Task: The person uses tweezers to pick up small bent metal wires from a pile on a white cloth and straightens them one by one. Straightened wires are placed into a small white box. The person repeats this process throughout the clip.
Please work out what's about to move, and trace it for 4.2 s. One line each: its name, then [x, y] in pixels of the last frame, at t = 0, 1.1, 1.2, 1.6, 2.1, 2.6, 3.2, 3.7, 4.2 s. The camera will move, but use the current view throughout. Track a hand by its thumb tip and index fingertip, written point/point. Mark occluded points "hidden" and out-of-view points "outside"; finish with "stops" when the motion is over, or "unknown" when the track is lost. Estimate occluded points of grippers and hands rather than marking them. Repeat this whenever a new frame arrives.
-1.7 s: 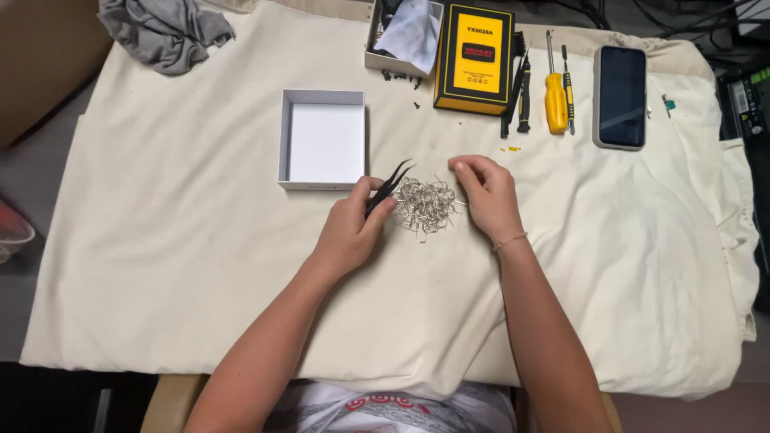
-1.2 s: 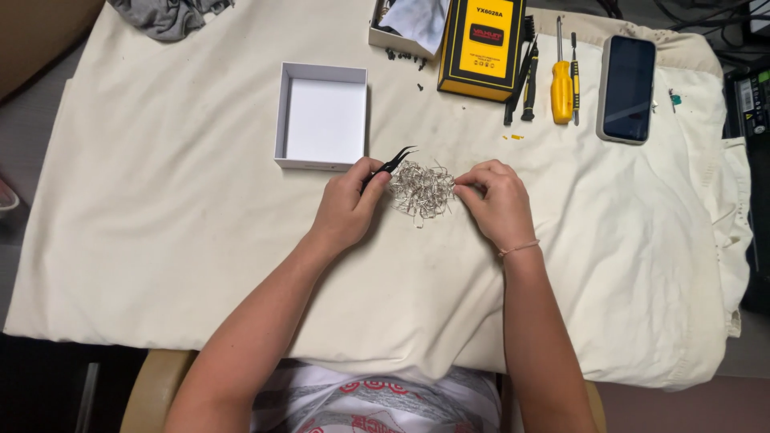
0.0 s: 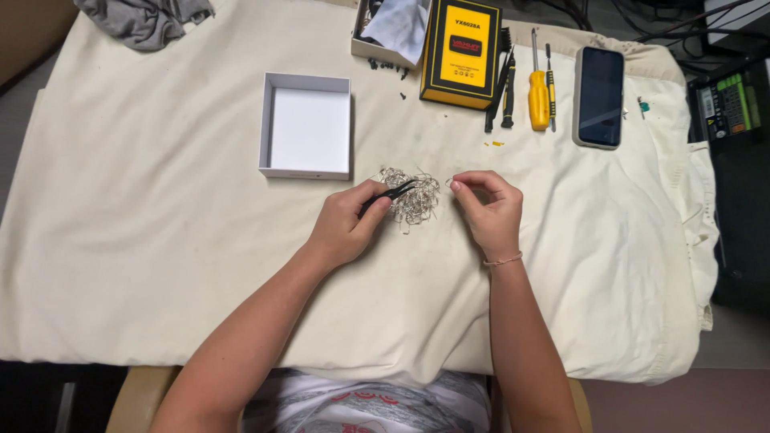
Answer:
thin metal wire: [449, 182] [433, 194] [432, 194] [429, 194] [430, 196] [431, 185] stops
right hand: [455, 182]/[456, 179] [439, 197]/[436, 194] [437, 197]/[435, 194] [435, 197]/[433, 194] [440, 197]/[432, 194] [426, 189]/[439, 189] [430, 184]/[430, 182] stops

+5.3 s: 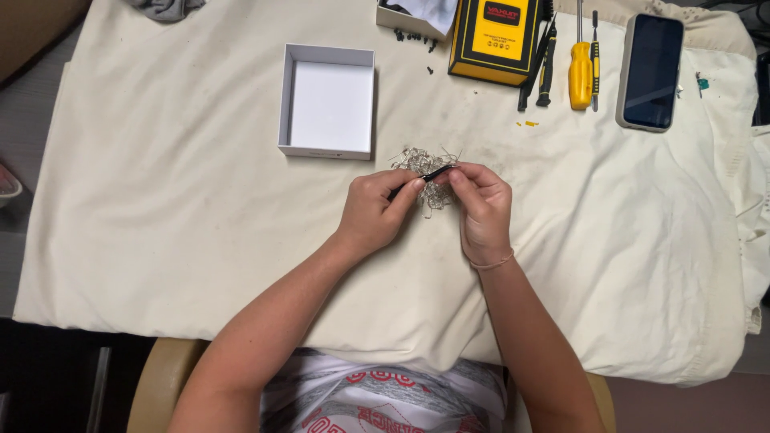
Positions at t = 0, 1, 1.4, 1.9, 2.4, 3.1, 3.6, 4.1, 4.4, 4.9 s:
right hand: [453, 172]/[449, 166] [452, 183]/[449, 179] [447, 191]/[452, 176] [458, 177]/[458, 162] [456, 179]/[457, 162] [457, 180]/[465, 156] [452, 177]/[453, 170] [455, 170]/[457, 167] [462, 169]/[461, 168] [467, 170]/[462, 166]

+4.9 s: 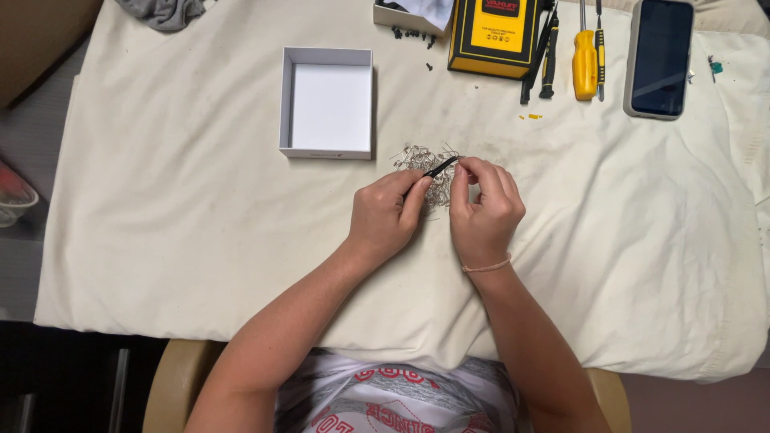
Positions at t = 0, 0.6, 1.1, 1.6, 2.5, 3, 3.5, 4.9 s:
black curved tweezers: [433, 172] [296, 112] [372, 142] [411, 169] [421, 179] [423, 185] [417, 187] [419, 179]
thin metal wire: [456, 155] [318, 114] stops
left hand: [427, 179]/[428, 181] [296, 123]/[290, 126] [375, 157]/[367, 142] [407, 181]/[405, 168] [414, 190]/[412, 179] [413, 191]/[416, 187] [415, 193]/[416, 187] [412, 184]/[418, 187]
right hand: [466, 166]/[462, 163] [457, 168]/[464, 157] [461, 182]/[460, 176] [469, 171]/[463, 171] [474, 171]/[458, 165] [463, 176]/[454, 174] [469, 173]/[457, 174] [450, 178]/[475, 174]

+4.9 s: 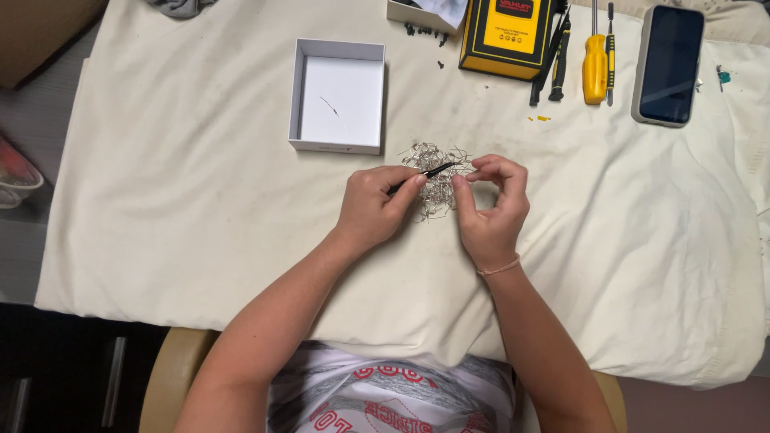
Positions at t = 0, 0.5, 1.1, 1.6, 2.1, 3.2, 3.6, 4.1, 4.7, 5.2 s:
black curved tweezers: [428, 174] [437, 175] [438, 177] [438, 184] [439, 186] [438, 186] [433, 176] [430, 174] [440, 183] [442, 188]
left hand: [421, 179]/[427, 182] [427, 181]/[434, 187] [429, 180]/[435, 185] [430, 187]/[439, 191] [431, 190]/[440, 194] [430, 188]/[436, 190] [425, 180]/[430, 183] [422, 177]/[428, 180] [430, 188]/[434, 188] [434, 194]/[437, 192]
right hand: [459, 174]/[485, 171] [458, 168]/[465, 166] [460, 173]/[459, 173] [462, 177]/[459, 169] [462, 180]/[467, 171] [457, 185]/[465, 180] [446, 185]/[457, 170] [460, 188]/[453, 167] [466, 178]/[459, 161] [469, 177]/[464, 167]

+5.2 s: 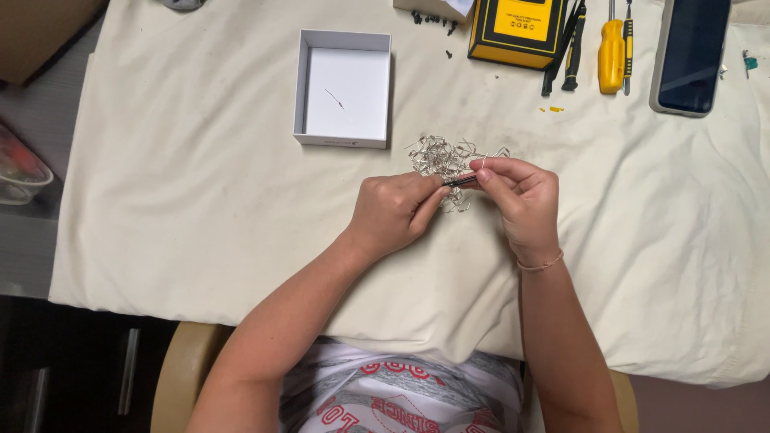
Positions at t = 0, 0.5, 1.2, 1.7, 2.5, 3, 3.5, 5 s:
thin metal wire: [482, 167] [475, 167] [474, 166] [473, 170] [483, 186] [474, 171] stops
right hand: [478, 171]/[474, 160] [478, 170]/[472, 158] [476, 171]/[477, 157] [476, 172]/[478, 163] [488, 178]/[476, 181] [473, 174]/[475, 156] [476, 171]/[469, 160] [475, 173]/[475, 168]

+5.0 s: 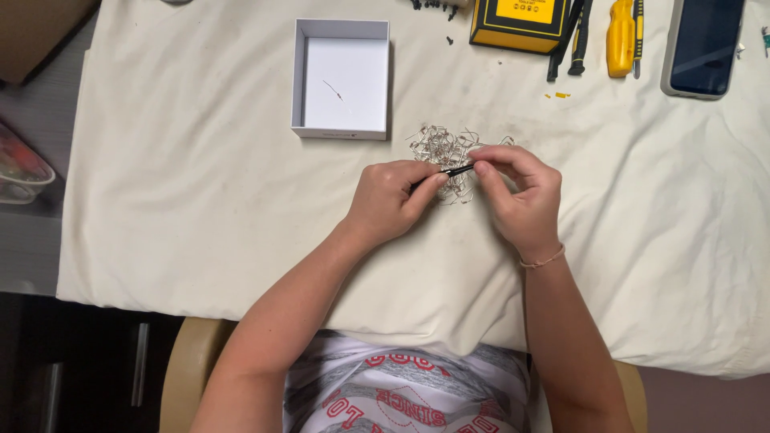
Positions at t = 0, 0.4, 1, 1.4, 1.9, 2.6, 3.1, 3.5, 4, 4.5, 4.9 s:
black curved tweezers: [448, 172] [455, 178] [448, 168] [448, 167] [445, 165] [426, 141] [318, 103] [403, 136] [437, 170] stops
thin metal wire: [474, 161] [483, 165] [479, 158] [477, 154] [474, 151] [447, 122] [352, 85] stops
thin metal wire: hidden hidden hidden hidden hidden hidden hidden [477, 151] [488, 160] [487, 164] [481, 158]
left hand: [441, 178]/[444, 178] [446, 185]/[446, 184] [441, 172]/[448, 178] [439, 169]/[447, 179] [436, 168]/[441, 178] [416, 150]/[420, 155] [319, 111]/[306, 107] [404, 147]/[395, 137] [434, 177]/[437, 170] stops
right hand: [477, 162]/[477, 157] [489, 158]/[489, 155] [475, 163]/[475, 146] [472, 165]/[470, 162] [469, 159]/[476, 155] [469, 161]/[481, 149] [470, 172]/[478, 156] [489, 155]/[486, 152] [498, 159]/[500, 159] [490, 164]/[491, 162] [489, 163]/[489, 157]

